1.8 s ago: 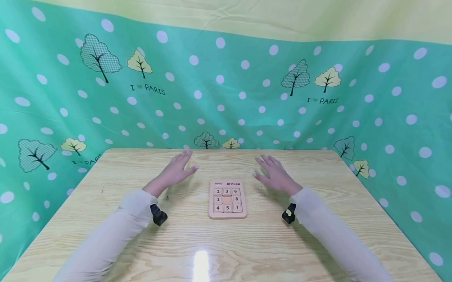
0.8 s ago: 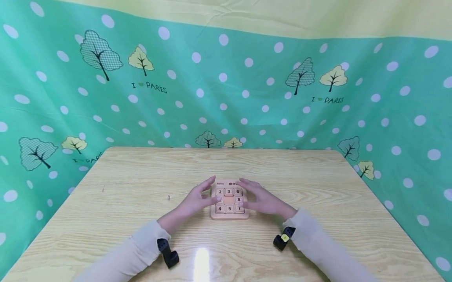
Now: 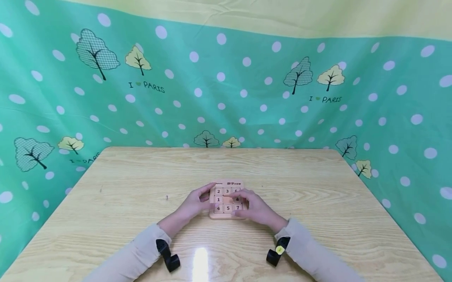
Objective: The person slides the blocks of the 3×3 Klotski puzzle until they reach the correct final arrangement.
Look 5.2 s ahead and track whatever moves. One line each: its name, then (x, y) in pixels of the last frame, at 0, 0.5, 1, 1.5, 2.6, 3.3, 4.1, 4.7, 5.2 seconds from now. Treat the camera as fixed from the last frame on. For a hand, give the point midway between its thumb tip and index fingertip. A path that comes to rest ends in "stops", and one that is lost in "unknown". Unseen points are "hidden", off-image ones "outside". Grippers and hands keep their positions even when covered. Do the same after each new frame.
pink number 4 tile: (218, 208) (218, 208) (218, 208) (218, 208) (218, 208) (220, 209) (229, 208) hidden hidden
right hand: (228, 207) (226, 209) (228, 209) (227, 202) (211, 210) (211, 210) (221, 210) (219, 201) (218, 204)

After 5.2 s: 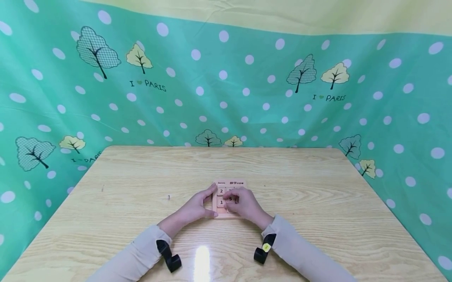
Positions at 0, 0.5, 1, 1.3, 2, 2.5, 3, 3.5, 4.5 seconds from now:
pink number 3 tile: (230, 191) (230, 191) (230, 191) (230, 191) hidden hidden (230, 191) (226, 191) (221, 191)
right hand: (221, 204) (222, 210) (222, 199) (222, 193) (221, 199) (223, 198) (230, 192) (226, 192) (231, 190)

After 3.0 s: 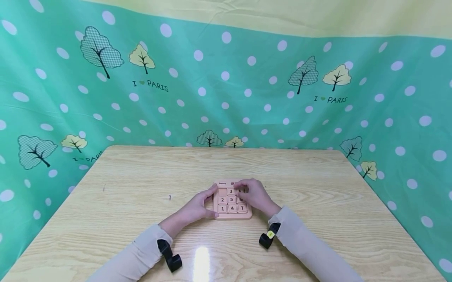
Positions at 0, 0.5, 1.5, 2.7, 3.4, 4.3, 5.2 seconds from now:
pink number 3 tile: (231, 191) (227, 191) (222, 192) stops
right hand: (232, 192) (227, 192) (232, 191) (233, 192) (237, 196) (238, 196) (239, 203)

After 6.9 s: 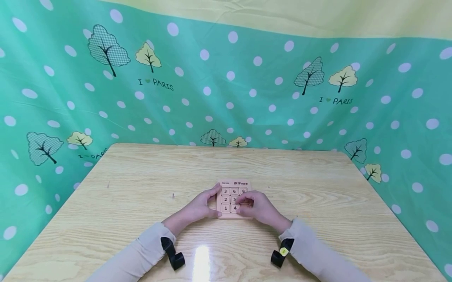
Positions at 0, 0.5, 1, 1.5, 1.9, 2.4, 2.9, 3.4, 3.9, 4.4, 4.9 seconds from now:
pink number 4 tile: (235, 208) (235, 208) (236, 208) (244, 208) stops
pink number 1 tile: (225, 208) (225, 208) (225, 208) (225, 208) (225, 208) (225, 208) (226, 208) (229, 208) (235, 208) hidden hidden
right hand: (234, 209) (228, 211) (229, 211) (237, 211) (235, 210) (222, 209) (219, 210) (221, 211) (228, 211) (228, 204) (225, 205)

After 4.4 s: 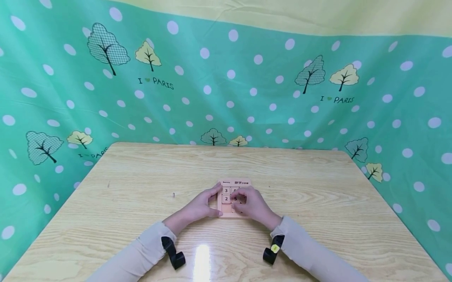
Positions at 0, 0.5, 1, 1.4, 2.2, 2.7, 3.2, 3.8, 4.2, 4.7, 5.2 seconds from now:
right hand: (229, 204) (226, 204) (227, 208) (228, 195) (226, 195) (226, 200) (234, 193) (235, 192) (230, 191) (228, 191) (241, 190)

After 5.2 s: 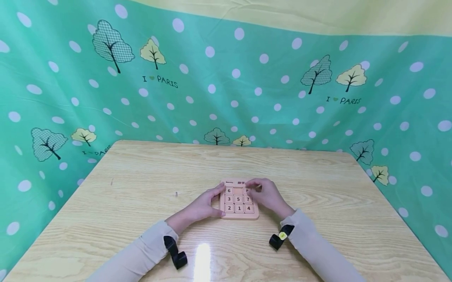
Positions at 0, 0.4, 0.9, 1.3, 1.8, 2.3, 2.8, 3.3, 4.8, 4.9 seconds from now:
pink number 8 tile: (247, 191) (247, 191) (247, 191) (247, 191) (245, 191) (238, 191) stops
right hand: (244, 191) (247, 191) (244, 191) (247, 192) (246, 192) (239, 192) (244, 196) (248, 200) (246, 192) (246, 193)

